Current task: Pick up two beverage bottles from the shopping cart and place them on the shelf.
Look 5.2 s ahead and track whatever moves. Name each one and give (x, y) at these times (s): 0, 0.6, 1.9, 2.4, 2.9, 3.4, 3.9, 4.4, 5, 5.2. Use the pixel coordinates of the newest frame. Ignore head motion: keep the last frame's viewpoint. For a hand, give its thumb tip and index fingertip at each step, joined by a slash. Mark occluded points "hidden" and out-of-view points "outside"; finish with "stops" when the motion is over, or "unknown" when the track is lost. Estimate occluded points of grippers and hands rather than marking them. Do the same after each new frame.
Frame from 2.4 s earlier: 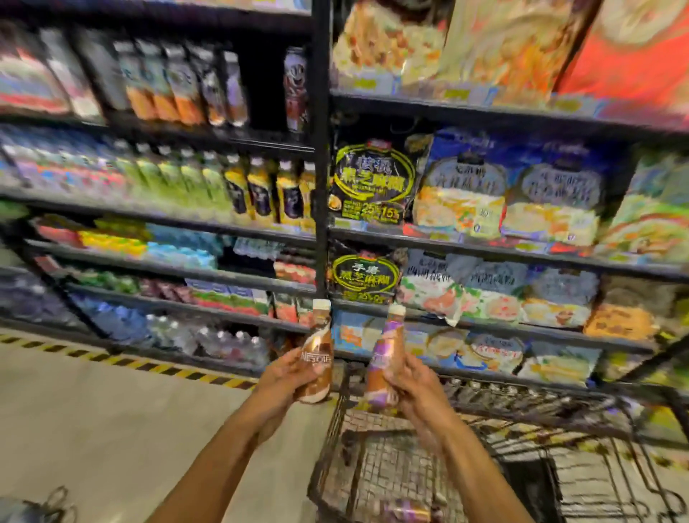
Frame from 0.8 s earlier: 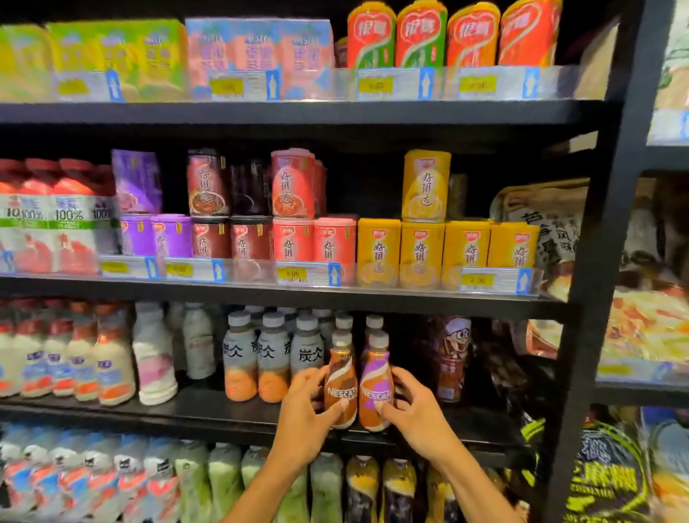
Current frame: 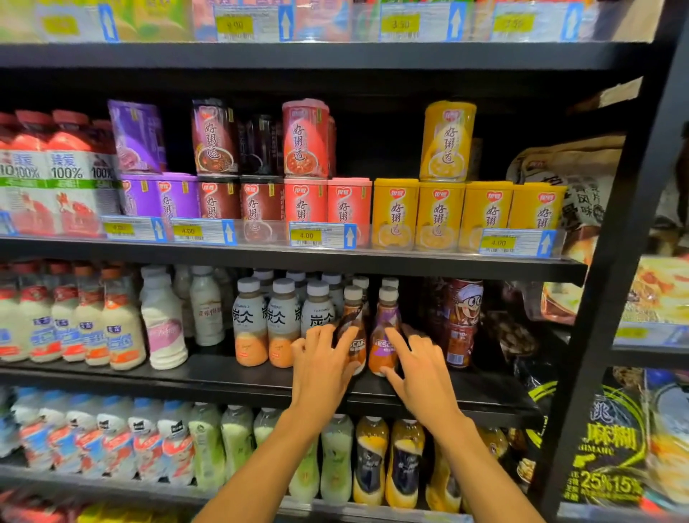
left hand: (354, 370)/(350, 335) (403, 492)/(385, 432) outside outside outside outside outside unknown
right hand: (384, 376)/(392, 330) (447, 490)/(466, 425) outside outside outside outside unknown

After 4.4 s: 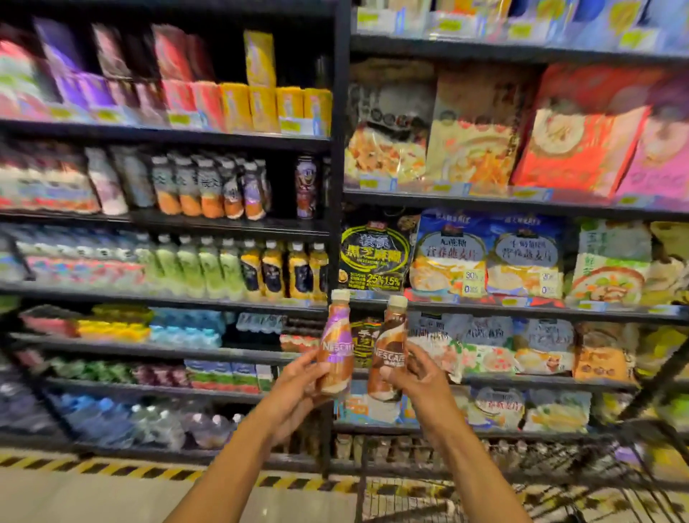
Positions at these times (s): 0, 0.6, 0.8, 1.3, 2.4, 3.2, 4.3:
purple Nescafe bottle: (336, 345) (185, 256) (185, 229) (211, 193) (232, 192) stops
dark brown Nescafe bottle: (389, 350) (235, 260) (227, 238) (236, 195) (251, 193) stops
left hand: (332, 371)/(332, 353) (185, 279)/(192, 260) (190, 250)/(190, 232) (215, 210)/(210, 189) (231, 215)/(229, 191) (229, 251)/(232, 228) (448, 461)/(456, 436)
right hand: (381, 371)/(394, 344) (225, 282)/(244, 257) (220, 257)/(233, 235) (228, 209)/(240, 190) (246, 219)/(250, 187) (254, 244)/(273, 221) (477, 522)/(526, 518)

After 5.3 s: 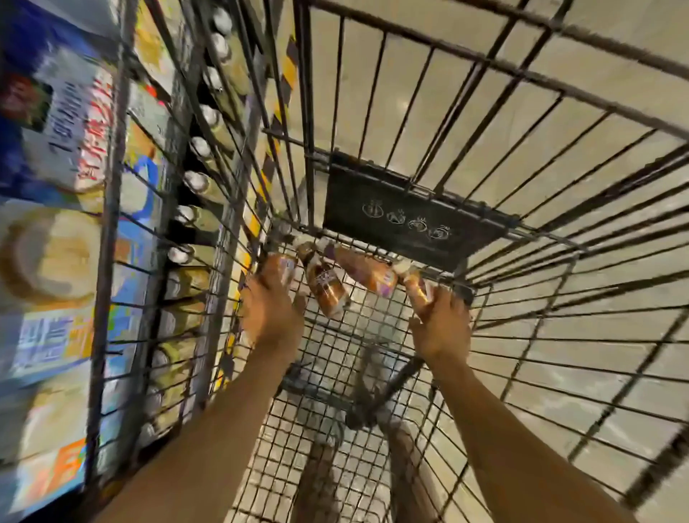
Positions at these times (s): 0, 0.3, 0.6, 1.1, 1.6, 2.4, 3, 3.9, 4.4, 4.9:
brown Nescafe bottle: (280, 269) (284, 280) (269, 349) hidden hidden hidden hidden hidden hidden hidden
brown Nescafe bottle: (417, 288) (406, 302) (394, 365) hidden hidden hidden hidden hidden hidden hidden
left hand: (301, 299)/(272, 261) (306, 303)/(268, 270) (302, 370)/(262, 324) unknown
right hand: (410, 320)/(434, 295) (398, 319)/(421, 315) (378, 397)/(399, 387) unknown

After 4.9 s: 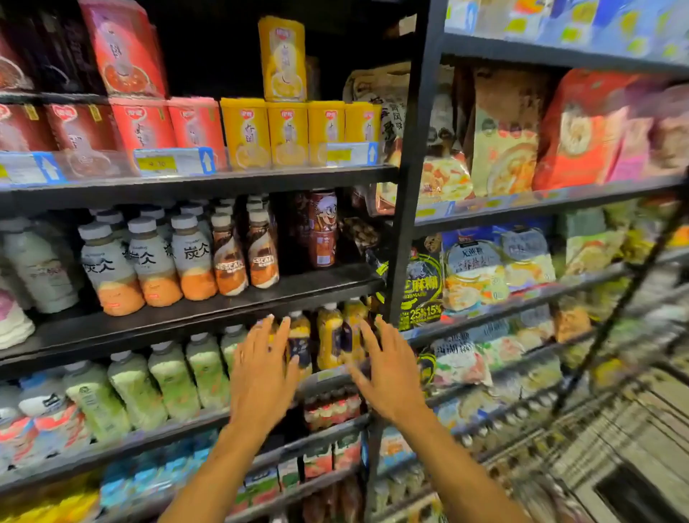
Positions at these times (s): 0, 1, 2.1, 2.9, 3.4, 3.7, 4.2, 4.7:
dark brown Nescafe bottle: hidden (631, 477) (567, 519) (447, 460) (277, 375) (235, 308) (223, 273) (228, 267)
purple Nescafe bottle: hidden (655, 490) outside (496, 460) (368, 355) (292, 295) (260, 266) (258, 263)
left hand: (294, 355)/(283, 319) (606, 469)/(577, 455) outside/(565, 521) unknown
right hand: (349, 361)/(364, 321) (654, 504)/(667, 483) outside unknown

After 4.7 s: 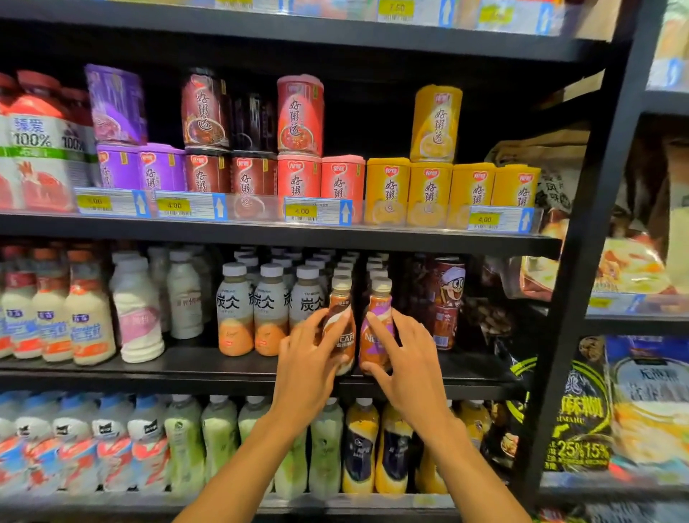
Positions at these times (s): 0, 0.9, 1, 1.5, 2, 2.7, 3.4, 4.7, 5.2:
purple Nescafe bottle: (377, 327) (373, 314) (373, 315) (344, 314) stops
left hand: (341, 355)/(342, 310) (342, 345)/(340, 313) (343, 346)/(341, 313) (258, 405)/(254, 370) (246, 427)/(251, 378) (243, 421)/(251, 374) (241, 418)/(250, 368) (269, 424)/(276, 371) (294, 425)/(301, 374)
right hand: (366, 366)/(374, 314) (366, 353)/(374, 311) (366, 353)/(374, 311) (318, 301)/(327, 274) (315, 287)/(313, 273) (262, 282)/(266, 263) (227, 278)/(228, 264) (297, 287)/(303, 263) (340, 284)/(337, 268)

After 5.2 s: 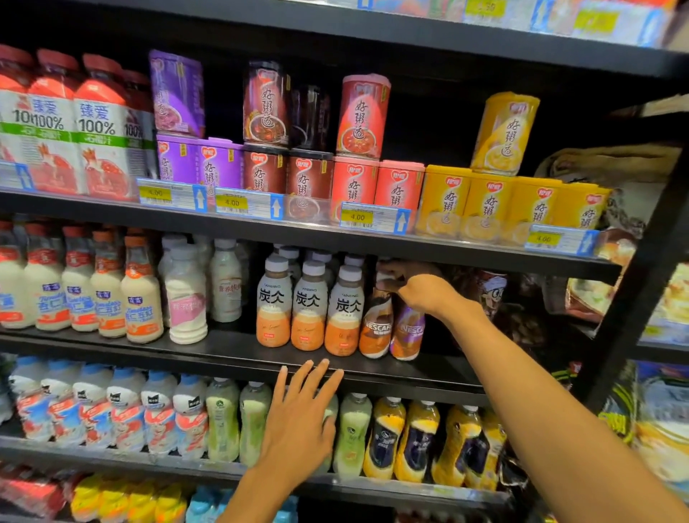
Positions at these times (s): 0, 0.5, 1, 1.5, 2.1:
purple Nescafe bottle: (409, 327) (413, 320) (418, 323) stops
right hand: (382, 286)/(378, 269) (402, 273)/(404, 266) (406, 290)/(406, 275) stops

